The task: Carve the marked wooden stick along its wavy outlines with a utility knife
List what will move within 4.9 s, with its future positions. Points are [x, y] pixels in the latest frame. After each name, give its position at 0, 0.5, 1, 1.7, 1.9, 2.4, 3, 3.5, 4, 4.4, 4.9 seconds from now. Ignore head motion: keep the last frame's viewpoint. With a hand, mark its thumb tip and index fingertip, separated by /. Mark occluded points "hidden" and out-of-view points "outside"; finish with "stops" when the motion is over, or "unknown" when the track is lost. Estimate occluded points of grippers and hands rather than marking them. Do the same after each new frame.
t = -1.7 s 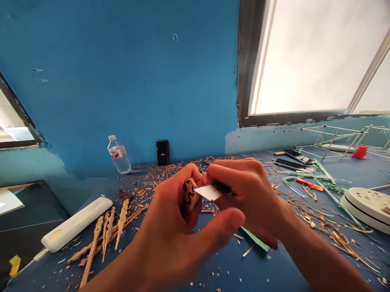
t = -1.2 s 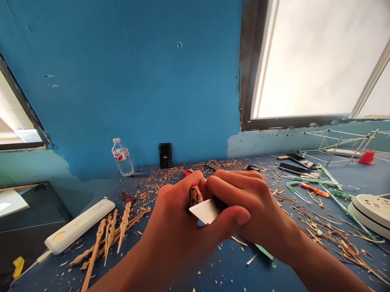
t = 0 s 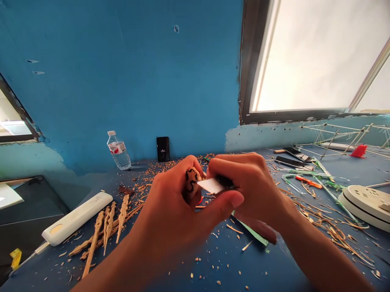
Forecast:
wooden stick with black wavy lines: [191, 185] [195, 186] [200, 184] [201, 188] [200, 177] [191, 180] [183, 181] [186, 180] [193, 174] [192, 167] [184, 177]
green and black utility knife: [224, 182] [222, 192] [219, 191] [230, 163] [235, 158] [230, 169] [214, 173] [225, 167] [215, 184] [211, 175] [225, 152]
left hand: [235, 192]/[197, 197] [237, 197]/[198, 203] [229, 193]/[198, 199] [227, 192]/[207, 202] [207, 173]/[208, 195] [211, 179]/[210, 179] [215, 177]/[200, 183] [241, 207]/[196, 195] [242, 214]/[212, 203] [229, 183]/[199, 196] [230, 182]/[194, 190]
right hand: [216, 181]/[230, 189] [209, 187]/[229, 195] [209, 175]/[229, 193] [215, 159]/[225, 171] [219, 157]/[223, 157] [224, 183]/[221, 181] [206, 177]/[208, 176] [220, 174]/[220, 175] [218, 191]/[220, 195] [209, 178]/[213, 188] [219, 158]/[223, 168]

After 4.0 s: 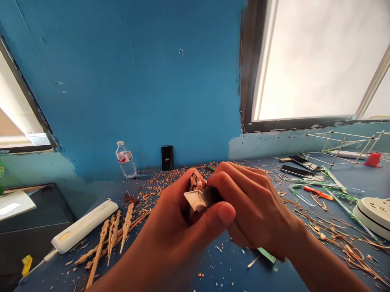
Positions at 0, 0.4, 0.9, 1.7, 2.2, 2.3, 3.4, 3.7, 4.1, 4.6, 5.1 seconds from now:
wooden stick with black wavy lines: [194, 185] [194, 178] [187, 187] [187, 188] [189, 188] [194, 188] [197, 192] [198, 191] [199, 195] [201, 194] [204, 199]
green and black utility knife: [214, 195] [211, 186] [224, 165] [207, 179] [210, 192] [213, 192] [217, 195] [215, 189] [225, 186] [225, 203] [233, 183]
left hand: [238, 224]/[211, 213] [227, 194]/[200, 206] [229, 193]/[196, 199] [214, 181]/[196, 200] [233, 205]/[195, 207] [233, 204]/[199, 209] [239, 207]/[207, 210] [224, 194]/[201, 208] [237, 199]/[200, 210] [230, 212]/[198, 210] [237, 202]/[215, 211]
right hand: [215, 202]/[219, 206] [209, 189]/[214, 198] [218, 170]/[223, 179] [202, 181]/[210, 190] [210, 187]/[217, 201] [213, 183]/[221, 203] [220, 181]/[238, 205] [220, 174]/[227, 199] [227, 169]/[242, 199] [219, 180]/[239, 205] [229, 166]/[242, 196]

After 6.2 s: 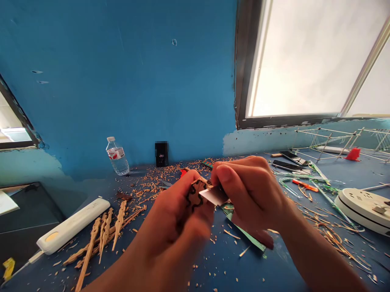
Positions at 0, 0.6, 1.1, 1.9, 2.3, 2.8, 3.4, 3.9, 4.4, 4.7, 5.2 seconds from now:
wooden stick with black wavy lines: [193, 199] [194, 203] [188, 196] [191, 196] [200, 180] [190, 168] [184, 191] [183, 191] [189, 181] [188, 177] [201, 177]
green and black utility knife: [222, 193] [213, 195] [217, 175] [211, 191] [223, 157] [242, 160] [214, 198] [220, 181] [210, 188] [208, 180] [248, 152]
left hand: [208, 197]/[204, 182] [230, 203]/[209, 214] [222, 189]/[197, 209] [220, 195]/[201, 211] [213, 175]/[211, 197] [193, 170]/[193, 165] [225, 220]/[201, 205] [214, 203]/[202, 201] [217, 190]/[197, 202] [211, 180]/[200, 196] [207, 177]/[209, 198]
right hand: [213, 177]/[223, 198] [211, 173]/[228, 197] [219, 161]/[220, 188] [210, 170]/[220, 192] [222, 136]/[220, 162] [237, 134]/[225, 140] [214, 181]/[219, 201] [212, 191]/[218, 190] [203, 177]/[215, 193] [201, 169]/[215, 187] [222, 152]/[240, 163]

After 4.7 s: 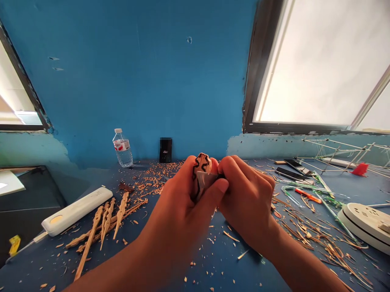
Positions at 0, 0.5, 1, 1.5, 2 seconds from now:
wooden stick with black wavy lines: [200, 173] [215, 174] [206, 185] [203, 181] [198, 176]
green and black utility knife: [218, 178] [261, 154] [233, 188] [222, 178] [213, 168]
left hand: [224, 178]/[211, 192] [221, 175]/[221, 195] [237, 200]/[216, 199] [223, 183]/[212, 195] [219, 167]/[210, 181]
right hand: [212, 167]/[224, 186] [233, 152]/[252, 164] [230, 187]/[238, 193] [222, 177]/[231, 186] [211, 165]/[215, 174]

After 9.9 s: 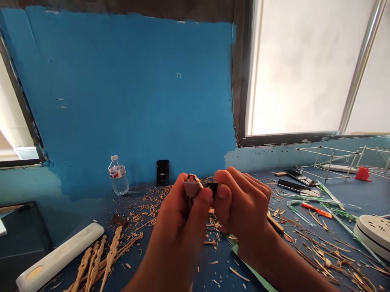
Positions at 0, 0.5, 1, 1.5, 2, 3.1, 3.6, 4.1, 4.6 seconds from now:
wooden stick with black wavy lines: [191, 183] [192, 193] [193, 188] [188, 197] [196, 201] [191, 194] [196, 198] [194, 189] [191, 196]
green and black utility knife: [211, 188] [209, 202] [211, 196] [207, 185] [234, 187] [212, 185] [214, 206] [209, 190] [219, 171]
left hand: [209, 184]/[198, 208] [241, 217]/[203, 216] [221, 198]/[199, 214] [219, 186]/[199, 206] [237, 212]/[209, 210] [211, 187]/[200, 209] [238, 231]/[203, 224] [217, 189]/[198, 210] [215, 185]/[201, 204]
right hand: [216, 183]/[219, 199] [214, 190]/[222, 208] [215, 187]/[226, 210] [213, 178]/[216, 196] [232, 177]/[226, 192] [217, 182]/[219, 194] [212, 194]/[223, 210] [215, 184]/[221, 205] [222, 167]/[222, 183]

